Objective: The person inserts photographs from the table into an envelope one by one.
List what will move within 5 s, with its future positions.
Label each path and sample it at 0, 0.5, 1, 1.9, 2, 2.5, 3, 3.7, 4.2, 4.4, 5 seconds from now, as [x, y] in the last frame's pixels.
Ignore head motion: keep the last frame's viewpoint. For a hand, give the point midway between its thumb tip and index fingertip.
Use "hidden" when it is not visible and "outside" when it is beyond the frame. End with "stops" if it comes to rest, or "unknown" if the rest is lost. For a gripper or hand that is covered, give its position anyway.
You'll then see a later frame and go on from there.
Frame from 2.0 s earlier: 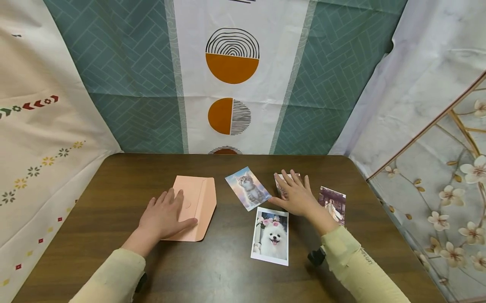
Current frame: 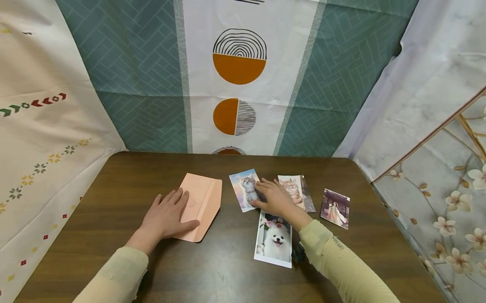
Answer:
pink envelope: [196, 206] [196, 205] [195, 203] [194, 203] [194, 204] [192, 205] [191, 206] [188, 204] [188, 203] [188, 202] [185, 198]
left hand: [190, 207] [185, 204] [183, 204] [182, 201] [182, 202] [180, 204] [179, 205] [176, 204] [175, 203] [176, 201] [176, 194]
right hand: [251, 195] [252, 193] [252, 190] [252, 190] [251, 190] [251, 187] [252, 187] [251, 186] [251, 185] [250, 185] [250, 172]

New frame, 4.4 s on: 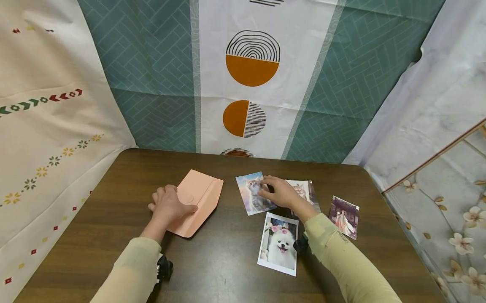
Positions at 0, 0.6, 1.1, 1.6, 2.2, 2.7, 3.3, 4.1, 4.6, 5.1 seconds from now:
pink envelope: [194, 202] [192, 197] [193, 197] [193, 200] [191, 200] [190, 201] [190, 202] [192, 195] [196, 191] [198, 189]
gray kitten photo with pastel background: [255, 193] [256, 193] [256, 193] [256, 193] [256, 193] [256, 194] [256, 195] [248, 191] [247, 178] [235, 187]
left hand: [183, 200] [183, 193] [186, 193] [184, 193] [180, 195] [183, 200] [181, 202] [183, 191] [188, 187] [190, 184]
right hand: [257, 188] [258, 174] [257, 170] [256, 169] [257, 173] [257, 176] [258, 176] [258, 172] [262, 163] [248, 167]

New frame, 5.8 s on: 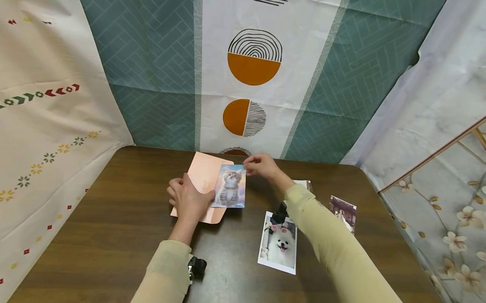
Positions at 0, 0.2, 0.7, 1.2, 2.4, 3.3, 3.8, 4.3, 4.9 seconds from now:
pink envelope: [204, 187] [204, 187] [209, 187] [213, 187] [216, 187] stops
left hand: [198, 183] [200, 182] [205, 183] [208, 184] stops
right hand: [241, 166] [239, 165] [235, 167] [234, 168] [232, 170] stops

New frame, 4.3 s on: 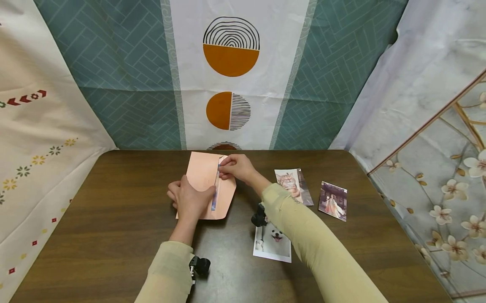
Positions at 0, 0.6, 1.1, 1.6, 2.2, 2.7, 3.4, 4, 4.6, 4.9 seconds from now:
right hand: [217, 168] [218, 168] [220, 165] [236, 163] [259, 168] [267, 187] [277, 208] [278, 212] stops

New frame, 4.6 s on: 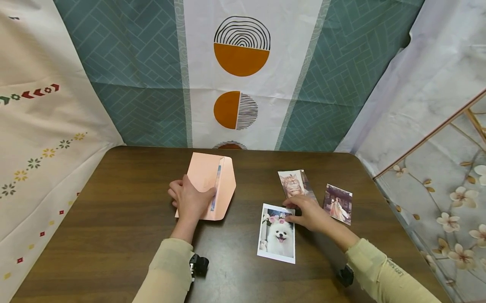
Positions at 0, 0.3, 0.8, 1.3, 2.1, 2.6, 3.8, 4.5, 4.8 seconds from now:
white puppy photo: [277, 233] [276, 233] [275, 228] [270, 207] [259, 186] [244, 187] [239, 188] stops
right hand: [282, 213] [283, 214] [283, 209] [285, 194] [275, 175] [258, 174] [251, 173] stops

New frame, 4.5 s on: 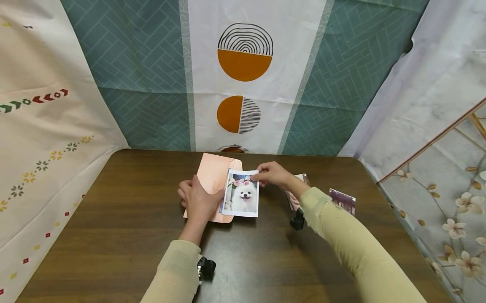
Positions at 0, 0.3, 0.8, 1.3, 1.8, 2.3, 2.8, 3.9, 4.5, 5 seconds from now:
white puppy photo: [241, 193] [241, 191] [235, 189] [233, 188] [232, 188] [232, 189] [230, 188] [229, 190] stops
right hand: [252, 179] [252, 176] [242, 174] [242, 169] [240, 168] [241, 170] [235, 171] [231, 174] [232, 176] [235, 176]

